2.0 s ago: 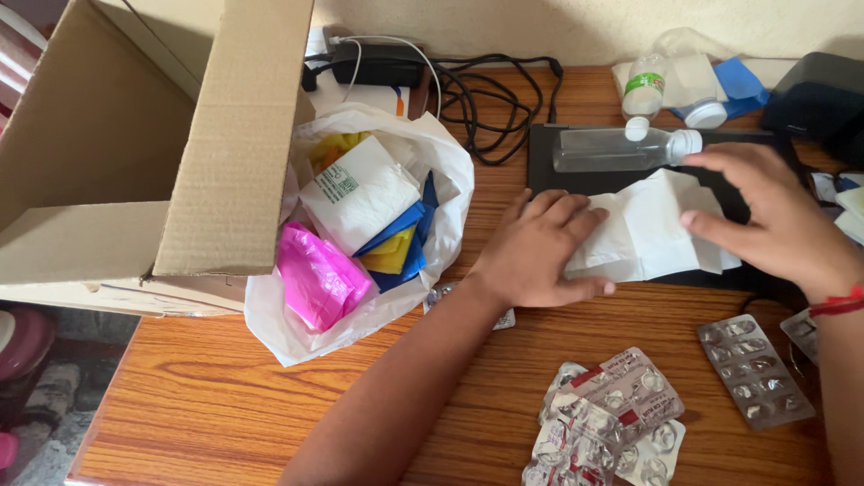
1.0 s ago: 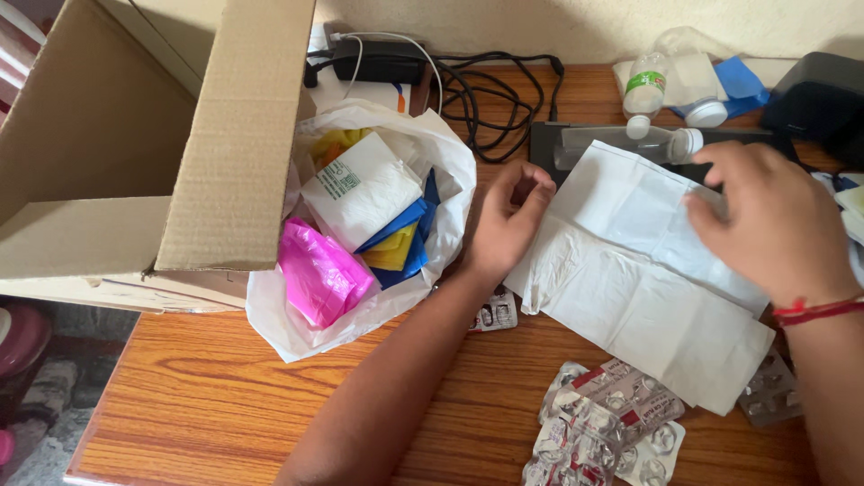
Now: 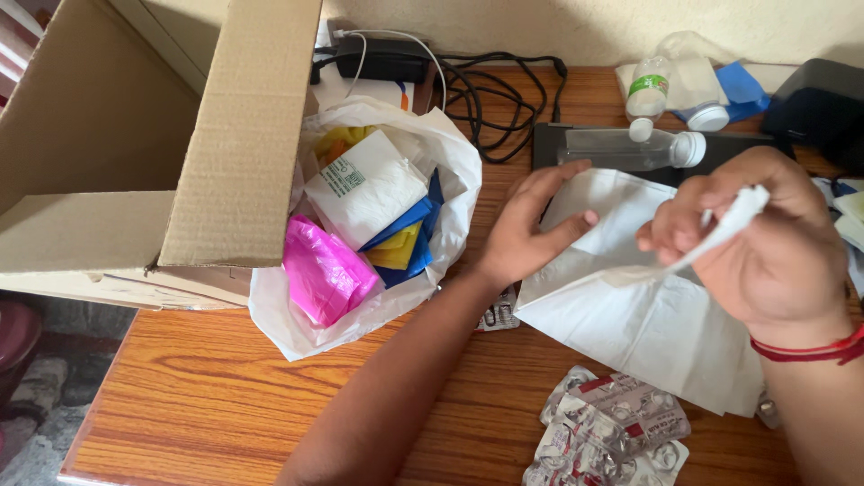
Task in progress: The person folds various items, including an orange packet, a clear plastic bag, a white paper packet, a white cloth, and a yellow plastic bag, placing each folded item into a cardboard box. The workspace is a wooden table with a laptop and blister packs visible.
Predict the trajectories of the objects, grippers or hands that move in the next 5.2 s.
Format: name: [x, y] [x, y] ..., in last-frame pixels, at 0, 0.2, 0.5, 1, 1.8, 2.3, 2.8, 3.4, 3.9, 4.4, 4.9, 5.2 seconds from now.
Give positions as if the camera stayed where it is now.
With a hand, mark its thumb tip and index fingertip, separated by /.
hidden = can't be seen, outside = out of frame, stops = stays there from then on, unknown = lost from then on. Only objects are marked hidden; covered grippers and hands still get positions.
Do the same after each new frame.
white plastic bag: [641, 290] [657, 303] [657, 352] [667, 332] [654, 181] [651, 185] [654, 191] [600, 192] [597, 182] [594, 191] [601, 203] [593, 199]
left hand: [590, 220]/[584, 167] [593, 228]/[579, 160] [610, 270]/[612, 215] [606, 259]/[630, 214] [515, 184]/[498, 143] [514, 186]/[500, 151] [519, 189]/[505, 152] [527, 190]/[509, 147] [585, 226]/[598, 192] [540, 182]/[549, 170] [617, 226]/[604, 146] [629, 230]/[623, 161]
right hand: [730, 196]/[708, 217] [803, 232]/[766, 253] [808, 323]/[756, 336] [805, 274]/[817, 300] outside/[850, 183] outside/[855, 183] outside/[840, 134] [646, 261]/[644, 187] [597, 314]/[610, 238] [587, 289]/[579, 260] [669, 220]/[696, 158] [647, 232]/[669, 158]

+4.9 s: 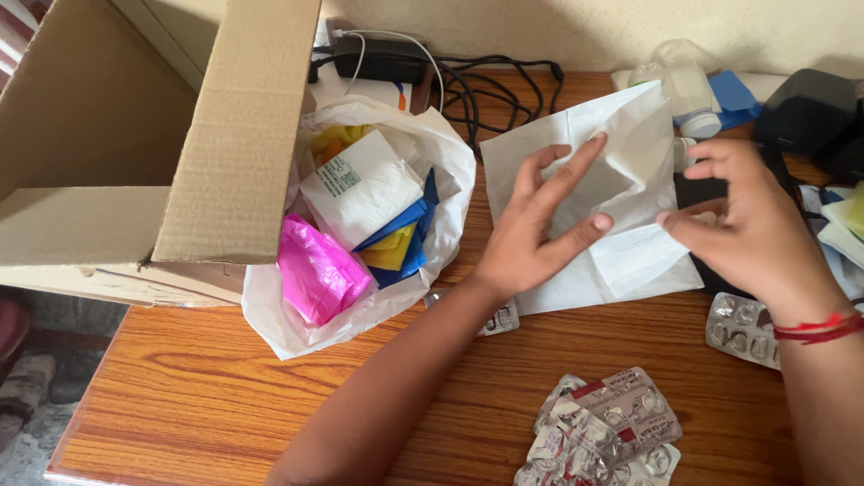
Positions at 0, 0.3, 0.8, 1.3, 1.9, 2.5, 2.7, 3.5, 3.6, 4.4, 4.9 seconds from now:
white plastic bag: [594, 203] [586, 199] [602, 207] [606, 224] [617, 228] [617, 192] [625, 189] [591, 246] [591, 249] [592, 259] [622, 270]
left hand: [609, 225]/[596, 146] [621, 229]/[615, 160] [588, 178]/[591, 144] [560, 183]/[500, 132] [608, 248]/[618, 180] [590, 202]/[584, 178] [602, 206]/[586, 166] [581, 197]/[581, 188] [579, 196]/[581, 183] [561, 174]/[576, 162] [559, 173]/[567, 184]
right hand: [661, 219]/[687, 158] [640, 231]/[661, 158] [657, 193]/[716, 114] [660, 190]/[701, 150] [659, 179]/[635, 178] [654, 197]/[649, 131] [665, 181]/[647, 129] [612, 223]/[596, 208] [612, 222]/[605, 191] [601, 224]/[618, 208] [615, 211]/[629, 204]

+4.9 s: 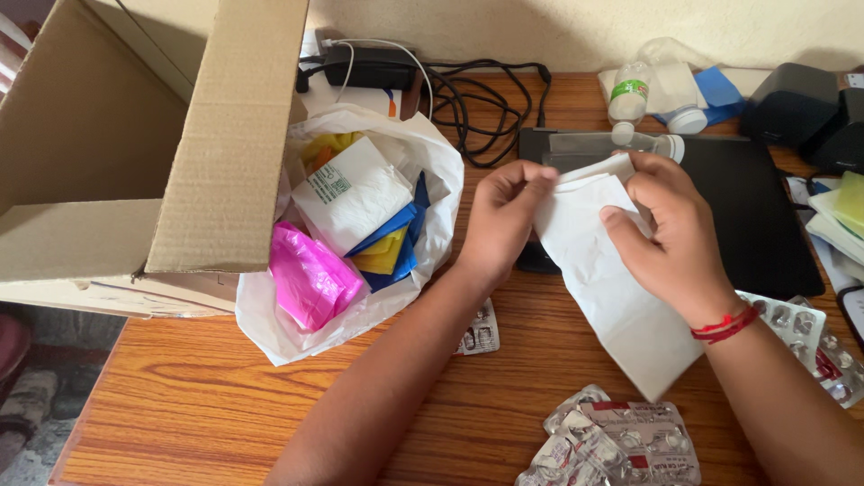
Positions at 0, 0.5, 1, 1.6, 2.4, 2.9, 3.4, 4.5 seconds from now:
white plastic bag: [614, 270] [615, 253] [619, 245] [603, 241] [629, 208] [638, 210] [623, 224] [632, 220]
left hand: [550, 175]/[558, 186] [553, 176]/[554, 191] [579, 201]/[580, 194] [580, 196]/[574, 197] [586, 231]/[573, 163] [590, 263]/[600, 243] [550, 200]/[547, 199] [561, 215]/[556, 201]
right hand: [606, 212]/[619, 205] [620, 198]/[633, 200] [629, 190]/[659, 147] [638, 185]/[634, 180] [680, 166]/[682, 159] [715, 165]/[733, 159] [618, 328]/[617, 291] [599, 290]/[591, 283]

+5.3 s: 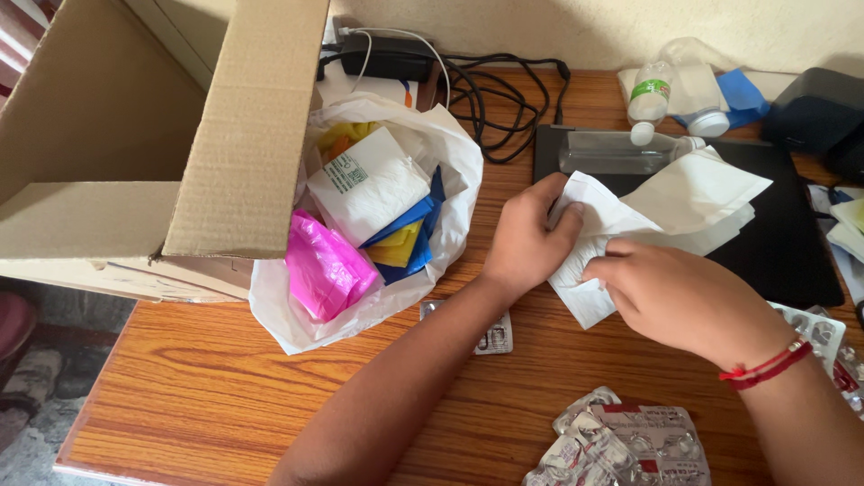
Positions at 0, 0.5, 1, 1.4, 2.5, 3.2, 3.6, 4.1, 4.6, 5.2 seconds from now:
left hand: [578, 205]/[575, 190] [573, 200]/[556, 204] [572, 202]/[559, 203] [574, 202]/[561, 203] [580, 282]/[591, 229] [584, 286]/[594, 240] [583, 283]/[599, 243] [580, 287]/[620, 272] [596, 319]/[603, 293] [598, 289]/[607, 200]
right hand: [610, 291]/[588, 274] [601, 283]/[581, 269] [585, 285]/[577, 266] [586, 281]/[581, 271] [614, 289]/[595, 279] [624, 305]/[625, 302] [628, 307]/[624, 307] [672, 278]/[664, 279] [629, 273]/[645, 237] [618, 281]/[640, 240]

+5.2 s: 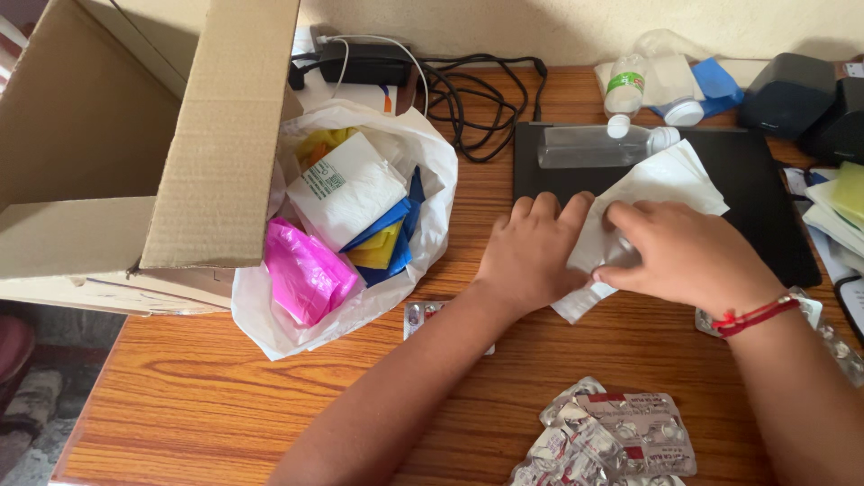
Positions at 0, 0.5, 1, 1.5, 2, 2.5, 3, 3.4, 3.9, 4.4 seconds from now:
white plastic bag: [632, 209] [625, 214] [584, 171] [618, 177] [616, 247] [587, 220] [603, 188] [618, 196] [598, 211] [596, 197]
left hand: [583, 284]/[587, 195] [575, 253]/[579, 192] [558, 221]/[524, 140] [575, 200]/[585, 194] [556, 200]/[577, 191] [569, 193]/[548, 152] [580, 209]/[583, 193] [571, 200]/[563, 197] [570, 197]/[575, 176] [578, 202]/[583, 167]
right hand: [602, 275]/[623, 233] [601, 262]/[617, 218] [624, 193]/[651, 149] [640, 189]/[632, 176] [663, 204]/[651, 207] [603, 233]/[602, 172] [616, 202]/[606, 185] [637, 188]/[638, 178] [600, 215]/[595, 186] [601, 203]/[626, 177]

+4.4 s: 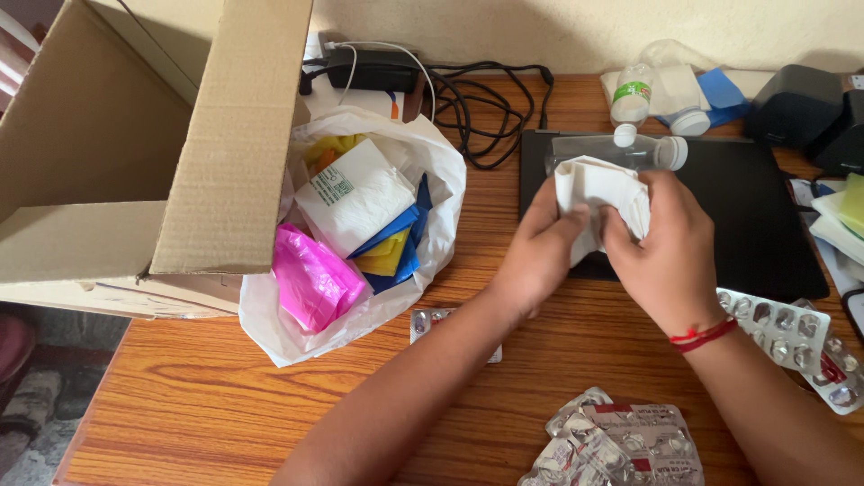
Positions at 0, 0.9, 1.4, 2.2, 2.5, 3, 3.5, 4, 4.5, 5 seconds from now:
white plastic bag: [601, 203] [618, 223] [599, 218] [622, 250] [618, 230] [622, 227] [607, 214] [613, 235] [614, 223] [622, 201]
left hand: [583, 207]/[587, 173] [609, 228]/[613, 188] [587, 209]/[579, 172] [610, 243]/[605, 236] [595, 219]/[604, 205] [570, 221]/[597, 199] [579, 197]/[588, 207] [611, 236]/[608, 221] [605, 217]/[586, 217] [596, 202]/[575, 202]
right hand: [606, 209]/[631, 183] [652, 186]/[619, 178] [607, 207]/[618, 189] [630, 231]/[631, 188] [634, 225]/[618, 206] [652, 213]/[643, 206] [637, 215]/[649, 192] [637, 208]/[616, 175] [632, 198]/[650, 149] [615, 193]/[599, 191]

